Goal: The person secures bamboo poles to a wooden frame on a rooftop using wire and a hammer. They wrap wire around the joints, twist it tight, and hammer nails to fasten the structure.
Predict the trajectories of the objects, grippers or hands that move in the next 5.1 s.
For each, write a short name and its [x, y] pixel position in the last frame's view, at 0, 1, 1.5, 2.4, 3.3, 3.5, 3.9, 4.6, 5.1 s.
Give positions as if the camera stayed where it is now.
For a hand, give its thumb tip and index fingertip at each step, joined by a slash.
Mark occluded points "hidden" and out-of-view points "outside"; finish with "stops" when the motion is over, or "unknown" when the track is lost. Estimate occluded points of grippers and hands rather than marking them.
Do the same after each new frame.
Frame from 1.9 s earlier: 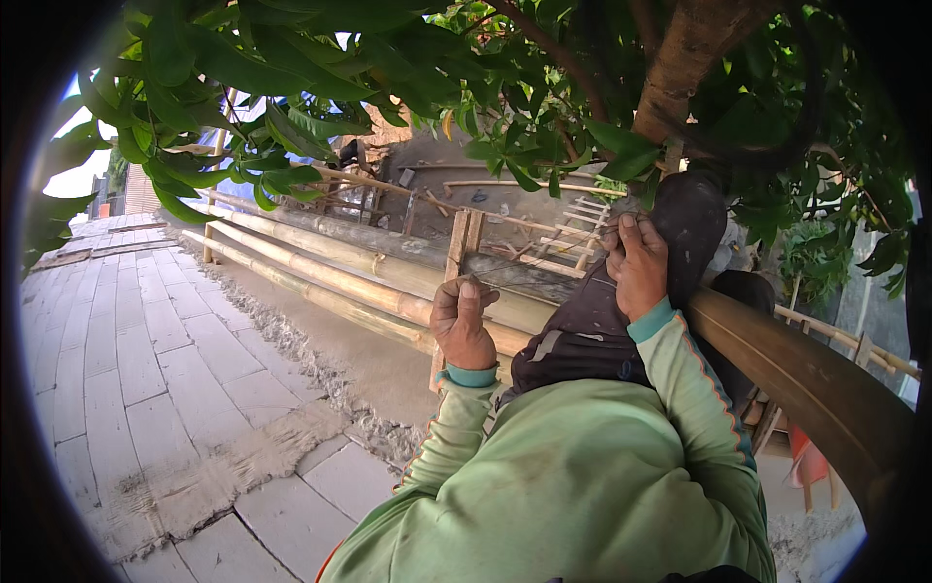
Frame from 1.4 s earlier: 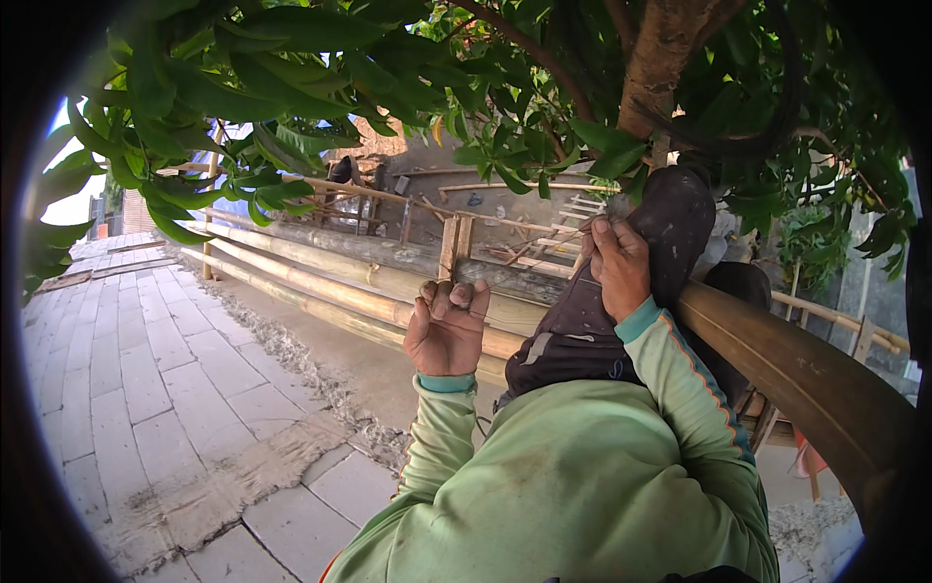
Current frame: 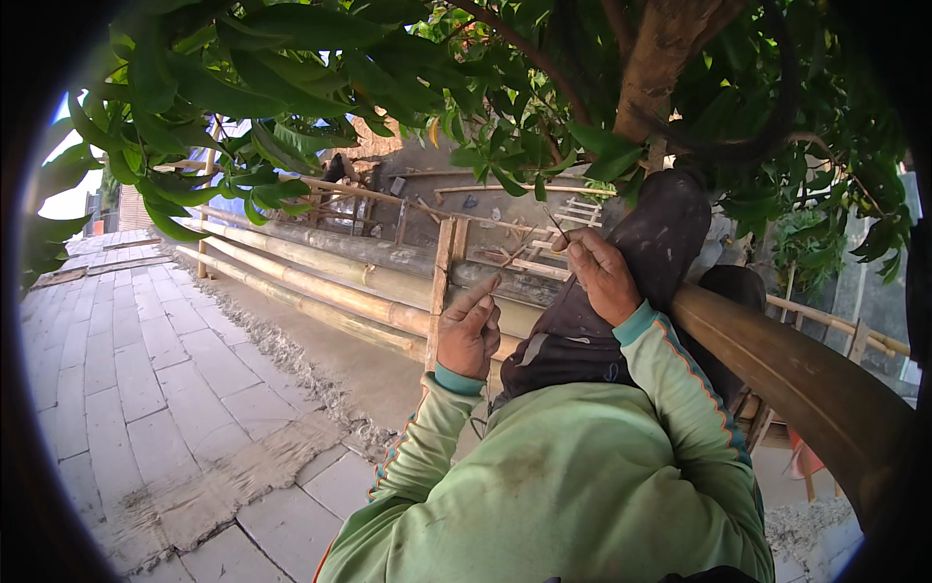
thin metal tie wire: [521, 251] [523, 253] [521, 260] [539, 327] [569, 337] [552, 305] [548, 303] [535, 339] [538, 332]
left hand: [487, 299]/[495, 280] [477, 302]/[490, 286] [477, 302]/[495, 289] [442, 251]/[437, 246] [550, 356]/[550, 350] [521, 311]/[539, 343] [509, 304]/[533, 325] [494, 347]/[532, 381] [499, 358]/[504, 394]
right hand: [573, 245]/[557, 246] [555, 262]/[549, 250] [549, 273]/[543, 264] [571, 336]/[562, 326] [588, 334]/[594, 329] [572, 297]/[583, 290] [565, 295]/[576, 282] [568, 326]/[577, 304] [570, 333]/[580, 311]

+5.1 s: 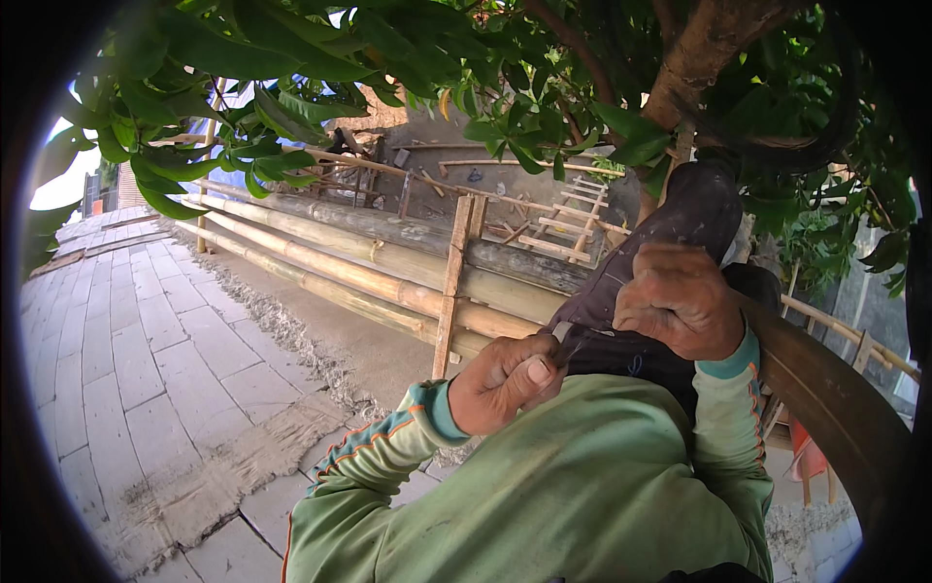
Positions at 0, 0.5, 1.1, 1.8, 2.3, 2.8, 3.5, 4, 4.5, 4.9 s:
thin metal tie wire: [582, 331] [573, 352] [416, 204] [389, 226] [439, 236] [446, 266] [480, 275] [464, 202] [490, 194] [499, 215]
left hand: [544, 361]/[539, 395] [549, 376]/[530, 409] [446, 227]/[457, 275] [274, 206]/[295, 225] [311, 190]/[346, 205] [339, 186]/[363, 208] [313, 221]/[359, 235] [384, 105]/[502, 177] [436, 196]/[482, 219] [464, 238]/[472, 197]
right hand: [616, 333]/[629, 311] [602, 333]/[610, 310] [587, 248]/[589, 126] [653, 190]/[631, 164] [501, 286]/[498, 260] [512, 329]/[508, 327] [545, 310]/[539, 294] [496, 208]/[452, 156] [535, 190]/[524, 174] [553, 220]/[536, 206]

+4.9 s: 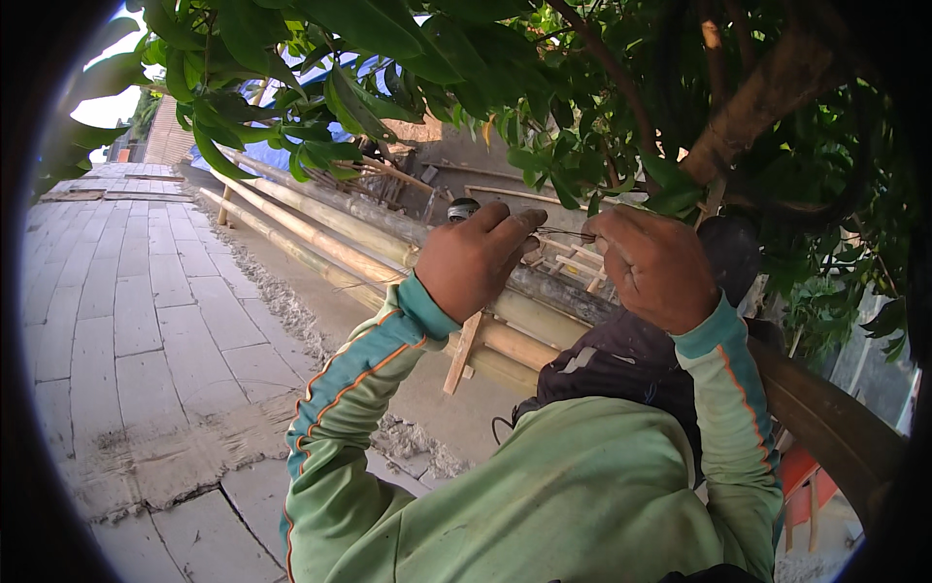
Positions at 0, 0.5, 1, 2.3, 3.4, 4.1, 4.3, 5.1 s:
thin metal tie wire: [562, 233] [559, 312] [564, 356] [478, 339] [496, 342] [477, 337] [474, 326] [491, 322]
left hand: [525, 248]/[541, 212] [542, 336]/[547, 327] [561, 373]/[547, 365] [446, 331]/[445, 320] [444, 334]/[446, 328] [476, 333]/[472, 328] [470, 329]/[461, 325] [506, 338]/[507, 332]
right hand: [609, 245]/[597, 230] [585, 337]/[582, 325] [582, 354]/[573, 353] [514, 355]/[514, 353] [511, 350]/[521, 348] [481, 337]/[488, 333] [481, 326]/[482, 321] [495, 322]/[494, 317]

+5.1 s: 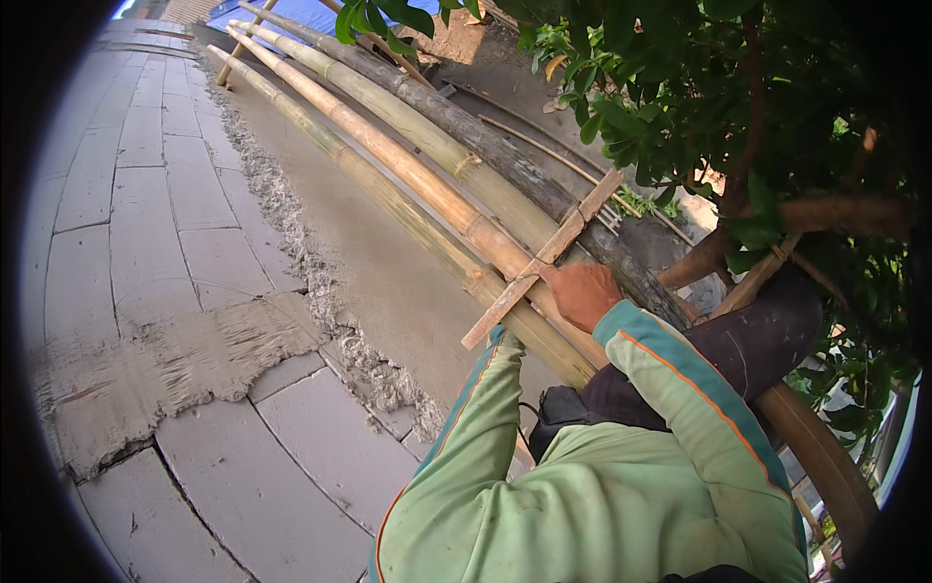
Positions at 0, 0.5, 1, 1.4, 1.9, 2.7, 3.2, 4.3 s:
thin metal tie wire: [527, 274] [517, 283] [510, 293] [508, 299] [508, 303] [504, 306] stops
left hand: [525, 293]/[525, 285] [526, 317]/[528, 308] [510, 338]/[509, 337] [502, 340]/[502, 341] [501, 318]/[492, 320] [499, 312]/[493, 320] [504, 319]/[493, 320] [503, 324]/[499, 317]
right hand: [559, 283]/[554, 276] [538, 293]/[538, 289] [526, 302]/[523, 298] [524, 307]/[521, 305] [527, 315]/[525, 314] [524, 325]/[530, 326] [535, 331]/[530, 325] [512, 306]/[516, 304]

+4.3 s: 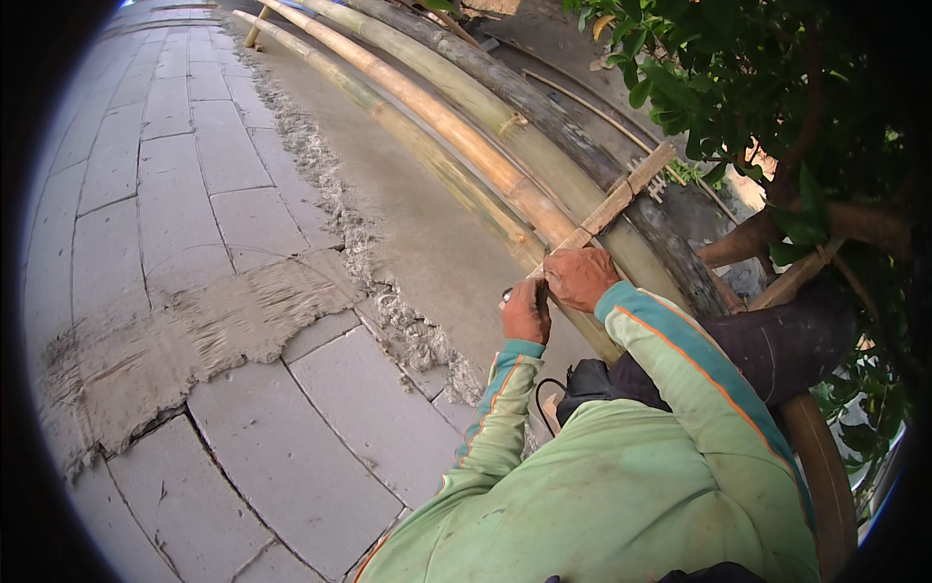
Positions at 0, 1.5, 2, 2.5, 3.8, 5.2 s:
metal pincer pliers with orange-trimmed handles: hidden [746, 510] hidden hidden [582, 260] [575, 271]
left hand: [543, 291]/[540, 283] [488, 234]/[511, 247] [501, 233]/[513, 237] [515, 238]/[524, 244] [530, 290]/[529, 275] [552, 284]/[552, 244]
right hand: [555, 274]/[558, 272] [752, 476]/[747, 478] [731, 472]/[745, 467] [728, 505]/[736, 496] [584, 276]/[570, 235] [592, 276]/[593, 260]

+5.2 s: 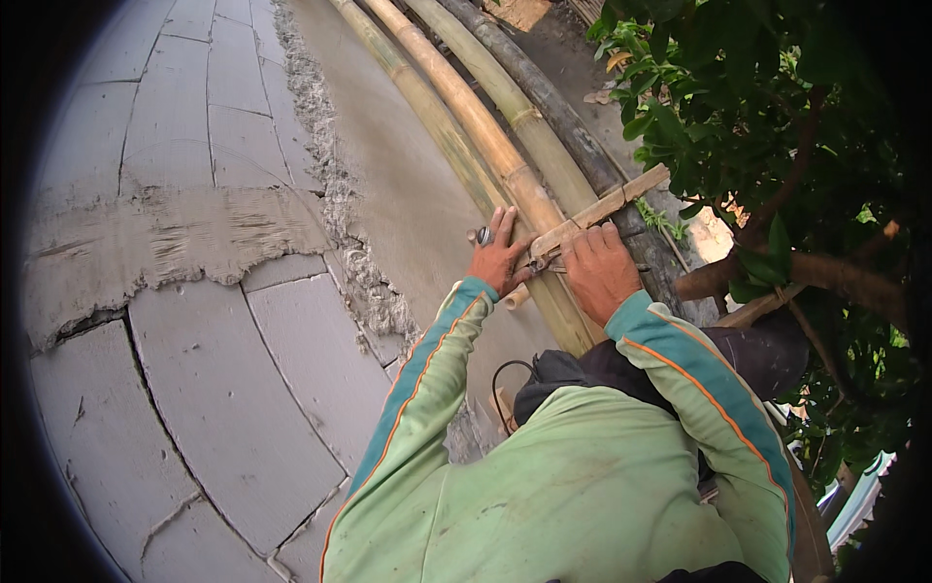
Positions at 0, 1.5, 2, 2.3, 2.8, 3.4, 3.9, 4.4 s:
metal pincer pliers with orange-trimmed handles: [559, 258] [569, 293] [566, 267] [579, 254] [563, 297] [567, 293] [557, 302] [564, 316]
left hand: [525, 274]/[536, 234] [531, 274]/[540, 237] [532, 274]/[533, 235] [537, 275]/[537, 222] [530, 273]/[534, 225] [531, 273]/[537, 231] [532, 279]/[537, 227] [570, 305]/[582, 271]
right hand: [575, 266]/[578, 252] [576, 315]/[579, 314] [590, 279]/[594, 254] [602, 263]/[609, 239] [577, 315]/[563, 310] [592, 320]/[576, 287] [561, 318]/[564, 298] [563, 318]/[561, 304]

